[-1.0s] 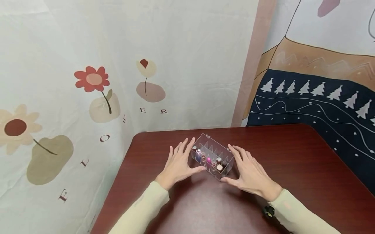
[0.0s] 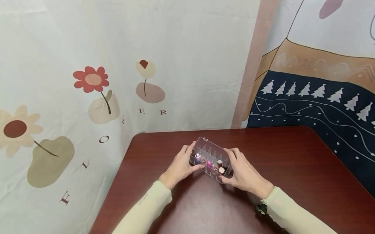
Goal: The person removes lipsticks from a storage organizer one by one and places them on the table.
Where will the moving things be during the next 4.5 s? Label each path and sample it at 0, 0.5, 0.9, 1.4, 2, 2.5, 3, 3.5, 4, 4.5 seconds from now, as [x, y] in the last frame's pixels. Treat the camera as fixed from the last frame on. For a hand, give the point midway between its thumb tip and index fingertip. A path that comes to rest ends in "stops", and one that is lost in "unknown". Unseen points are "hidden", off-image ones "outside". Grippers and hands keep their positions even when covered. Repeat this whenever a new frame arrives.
dark lipstick with silver top: [194, 155] [194, 162] [197, 167] stops
pink and blue gradient lipstick: [198, 159] [201, 164] [205, 168] [208, 171] stops
rose gold lipstick: [203, 162] [208, 166] [212, 168] stops
left hand: [195, 154] [193, 155] [194, 158] [195, 161] [195, 160] [195, 161] [197, 165] stops
right hand: [217, 163] [221, 159] [223, 158] stops

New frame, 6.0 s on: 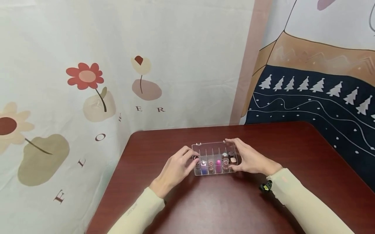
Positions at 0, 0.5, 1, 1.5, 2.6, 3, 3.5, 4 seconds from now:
dark lipstick with silver top: [197, 162] [195, 159] [190, 153] [185, 153] [182, 158] stops
left hand: [193, 158] [190, 153] [185, 146] [180, 147] [178, 153] [177, 151] [185, 152] [194, 159]

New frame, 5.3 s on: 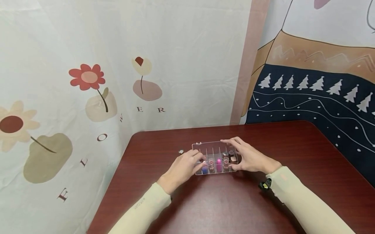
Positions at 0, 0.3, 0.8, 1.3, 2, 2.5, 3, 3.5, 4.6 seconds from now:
pink and blue gradient lipstick: [204, 167] [204, 166] [204, 162] [201, 158] [193, 152] [183, 150] [175, 149] [171, 151] [174, 156]
left hand: [200, 163] [200, 161] [200, 157] [197, 153] [187, 147] [177, 144] [168, 144] [164, 147] [168, 151]

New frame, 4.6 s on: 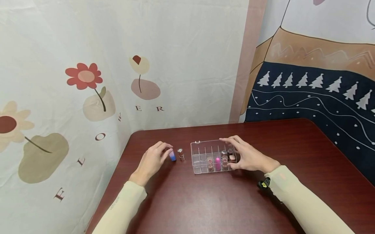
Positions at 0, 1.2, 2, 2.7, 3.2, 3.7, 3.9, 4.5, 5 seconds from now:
left hand: [166, 150] [169, 150] [178, 148] [197, 156] [206, 161] [209, 161] [209, 161] [208, 160] [207, 158]

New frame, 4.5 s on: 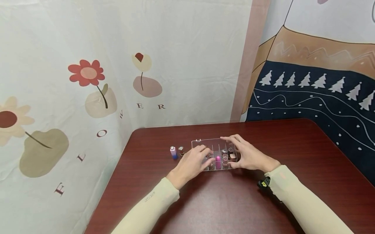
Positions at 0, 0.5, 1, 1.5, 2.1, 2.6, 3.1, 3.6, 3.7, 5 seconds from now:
rose gold lipstick: [211, 163] [211, 162] [210, 160] [208, 157] [203, 156] [197, 155] [190, 155] [181, 156] [179, 156] [169, 155]
left hand: [208, 158] [207, 157] [206, 155] [204, 153] [198, 151] [191, 150] [184, 150] [174, 150] [173, 150] [162, 149]

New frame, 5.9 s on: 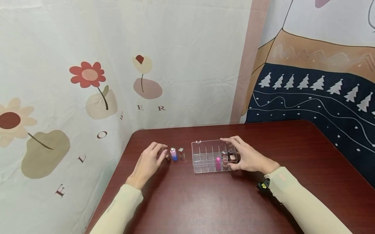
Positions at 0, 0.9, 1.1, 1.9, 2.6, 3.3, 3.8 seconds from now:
left hand: [161, 150] [161, 149] [161, 149] [182, 150] [211, 157] [216, 161] [215, 162]

